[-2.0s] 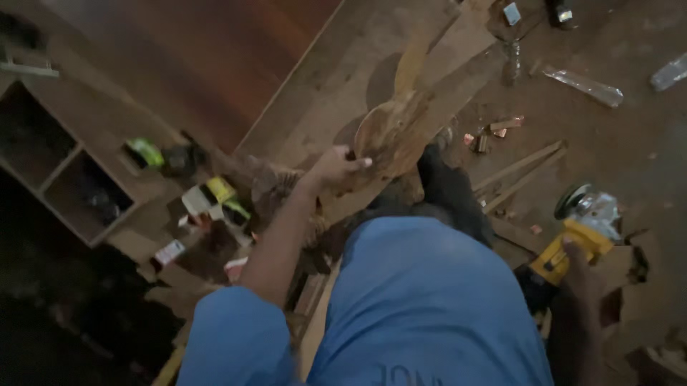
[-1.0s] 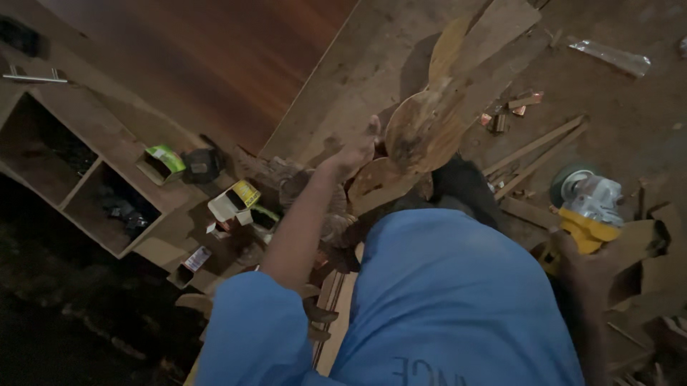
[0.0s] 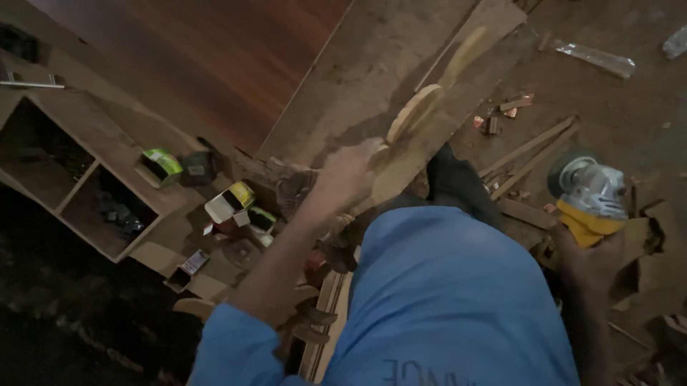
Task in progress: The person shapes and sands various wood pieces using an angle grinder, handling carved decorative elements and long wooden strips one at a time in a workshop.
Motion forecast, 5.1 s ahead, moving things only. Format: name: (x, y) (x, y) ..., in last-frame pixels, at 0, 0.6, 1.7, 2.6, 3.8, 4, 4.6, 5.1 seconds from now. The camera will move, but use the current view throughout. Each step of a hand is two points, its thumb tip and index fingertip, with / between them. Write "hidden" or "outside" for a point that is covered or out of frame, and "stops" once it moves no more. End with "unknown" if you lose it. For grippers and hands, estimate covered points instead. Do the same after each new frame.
yellow angle grinder: (589, 210) (520, 167) (445, 161) (470, 151) (500, 153) (507, 152) (510, 153) (513, 153)
carved scalloped wood piece: (416, 114) (428, 115) (402, 139) (408, 131) (418, 124) (419, 127) (426, 124) (431, 123)
left hand: (371, 175)/(378, 146) (389, 155)/(395, 141) (395, 159)/(392, 152) (386, 159)/(393, 143) (387, 166)/(390, 141) (381, 164)/(392, 142) (375, 165)/(390, 140) (380, 164)/(393, 141)
right hand: (552, 218)/(585, 204) (500, 193)/(552, 132) (442, 196)/(467, 128) (459, 183)/(497, 117) (486, 172)/(515, 119) (489, 160)/(512, 110) (503, 164)/(509, 120) (511, 159)/(512, 128)

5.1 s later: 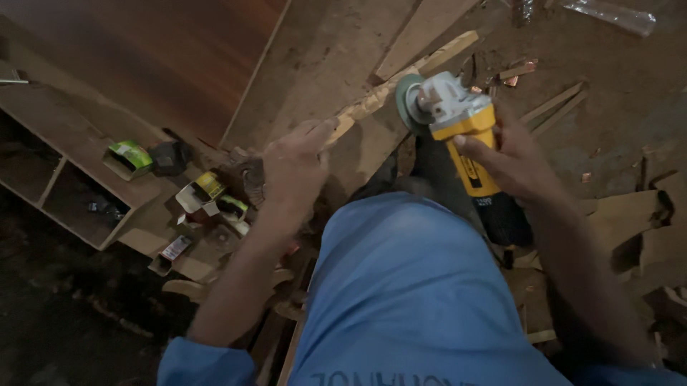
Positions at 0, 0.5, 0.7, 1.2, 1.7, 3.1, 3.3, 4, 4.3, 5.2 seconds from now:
yellow angle grinder: (466, 133) (467, 131) (429, 141) (459, 126) (464, 131) (468, 104) (460, 102) (490, 107) (467, 107) (527, 140)
carved scalloped wood piece: (376, 101) (371, 99) (363, 102) (374, 98) (377, 96) (358, 99) (355, 100) (361, 97) (351, 100) (363, 89)
left hand: (324, 145)/(336, 121) (323, 137)/(335, 116) (332, 142)/(336, 118) (326, 142)/(337, 116) (327, 139)/(337, 115) (387, 84)/(390, 83) (387, 83)/(390, 82) (381, 84)/(382, 85) (378, 83)/(379, 86) (392, 78)/(393, 79)
right hand: (461, 141)/(469, 105) (452, 156)/(487, 95) (420, 175)/(455, 107) (441, 147)/(475, 92) (457, 138)/(470, 94) (450, 136)/(506, 82) (444, 133)/(497, 77) (467, 127)/(521, 85) (451, 134)/(500, 85) (510, 147)/(548, 115)

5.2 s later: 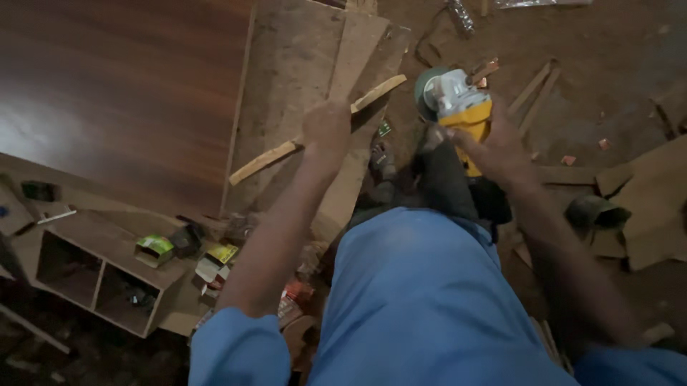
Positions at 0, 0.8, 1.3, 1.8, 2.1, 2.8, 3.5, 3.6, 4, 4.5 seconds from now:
yellow angle grinder: (466, 122) (444, 105) (445, 106) (462, 98) (464, 101) (468, 111) (444, 129) (450, 123) (459, 119) (462, 118)
carved scalloped wood piece: (318, 131) (318, 136) (319, 137) (321, 134) (325, 132) (324, 132) (327, 130) stops
left hand: (337, 114)/(340, 115) (332, 121)/(333, 120) (334, 121)/(335, 120) (336, 123)/(338, 119) (342, 123)/(342, 115) (346, 130)/(340, 114) (356, 131)/(346, 113) (353, 134)/(348, 112) (351, 132)/(348, 112) (356, 128)/(352, 110)
right hand: (452, 133)/(476, 95) (436, 120)/(453, 82) (445, 121)/(456, 86) (454, 108)/(467, 73) (457, 101)/(463, 79) (464, 101)/(461, 94) (445, 148)/(458, 105) (448, 142)/(464, 102) (460, 118)/(457, 106) (464, 116)/(457, 104)

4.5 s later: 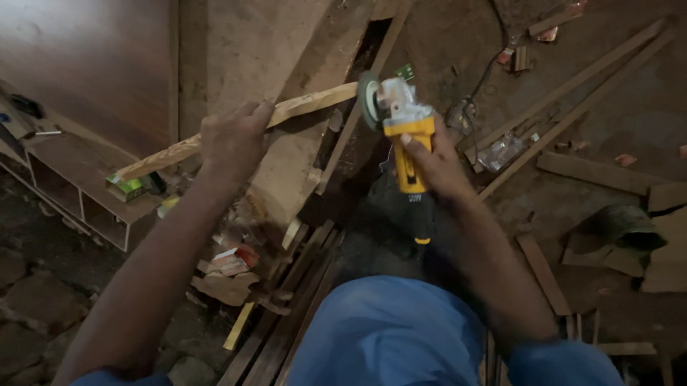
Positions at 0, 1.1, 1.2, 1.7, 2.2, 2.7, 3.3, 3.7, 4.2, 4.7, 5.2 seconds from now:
yellow angle grinder: (408, 137) (373, 157) (351, 158) (389, 140) (381, 150) (409, 142) (455, 148) (483, 155) (391, 224) (384, 231) (255, 216)
carved scalloped wood piece: (240, 129) (242, 125) (244, 123) (244, 125) (244, 124) (243, 121) (249, 114) (261, 104) (252, 100) (197, 105) (180, 153)
left hand: (275, 130)/(270, 108) (264, 116)/(267, 111) (263, 116)/(267, 113) (264, 116)/(269, 108) (266, 115)/(270, 111) (267, 115)/(271, 105) (270, 103)/(274, 101) (277, 89)/(279, 84) (267, 110)/(233, 47) (168, 97)/(166, 92) (175, 168)/(165, 161)
right hand: (404, 140)/(412, 114) (369, 184)/(400, 133) (353, 191)/(375, 135) (376, 161)/(408, 115) (371, 169)/(397, 121) (405, 143)/(414, 116) (455, 138)/(443, 135) (468, 160)/(469, 139) (376, 228)/(387, 201) (368, 231)/(384, 208) (257, 235)/(256, 195)

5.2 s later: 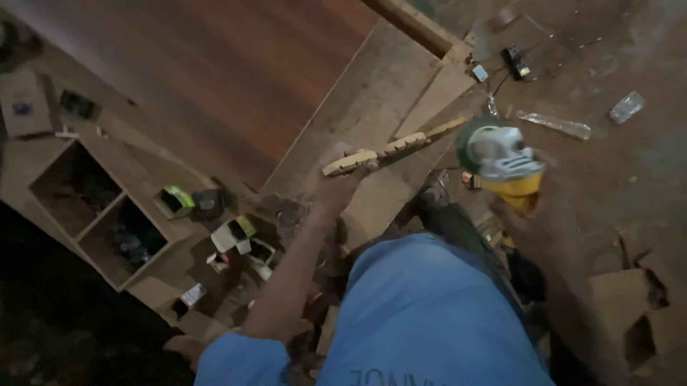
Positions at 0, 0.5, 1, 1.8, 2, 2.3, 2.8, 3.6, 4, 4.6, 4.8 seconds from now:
yellow angle grinder: (509, 177) (424, 164) (423, 168) (394, 169) (395, 169) (413, 161) (389, 169) (413, 166) (440, 172) (411, 164) (392, 165)
carved scalloped wood piece: (393, 150) (381, 160) (372, 162) (362, 171) (358, 172) (361, 164) (360, 169) (365, 165) (372, 160) (363, 164) (358, 167)
left hand: (375, 163)/(365, 157) (360, 167)/(368, 157) (356, 172)/(353, 167) (361, 171)/(353, 172) (360, 172)/(353, 170) (360, 173)/(350, 174) (361, 172)/(351, 172) (359, 172)/(348, 176) (358, 168)/(342, 178) stops
right hand: (493, 198)/(533, 154) (416, 190)/(440, 134) (416, 199)/(443, 139) (392, 199)/(409, 141) (394, 202)/(414, 146) (403, 189)/(433, 135) (386, 201)/(408, 143) (405, 195)/(429, 143) (427, 183)/(451, 142) (405, 198)/(432, 147) (386, 196)/(408, 138)

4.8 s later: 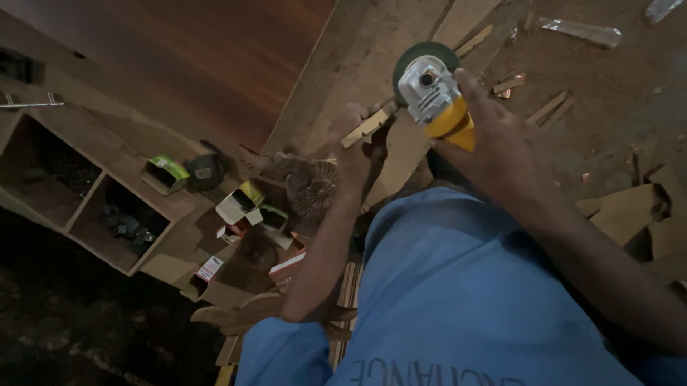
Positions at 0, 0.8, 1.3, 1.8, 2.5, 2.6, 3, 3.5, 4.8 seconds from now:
yellow angle grinder: (438, 105) (521, 109) (555, 127) (573, 120) (510, 106) (509, 106) (526, 116) (505, 110) (548, 112)
carved scalloped wood piece: (389, 109) (418, 87) (438, 71) (412, 103) (405, 97) (403, 98) (401, 97) (394, 98) (412, 96)
left hand: (388, 115)/(370, 124) (385, 114)/(374, 113) (409, 123)/(388, 78) (427, 86)/(427, 92) (446, 94)/(445, 95) (442, 98)/(444, 98) (434, 90)/(434, 94) (430, 90)/(429, 94) (424, 88)/(428, 86)
right hand: (431, 144)/(461, 67) (517, 101)/(522, 83) (554, 120)/(554, 105) (550, 139)/(597, 95) (496, 134)/(546, 84) (496, 138)/(544, 87) (511, 148)/(554, 106) (490, 140)/(539, 93) (532, 139)/(580, 96)

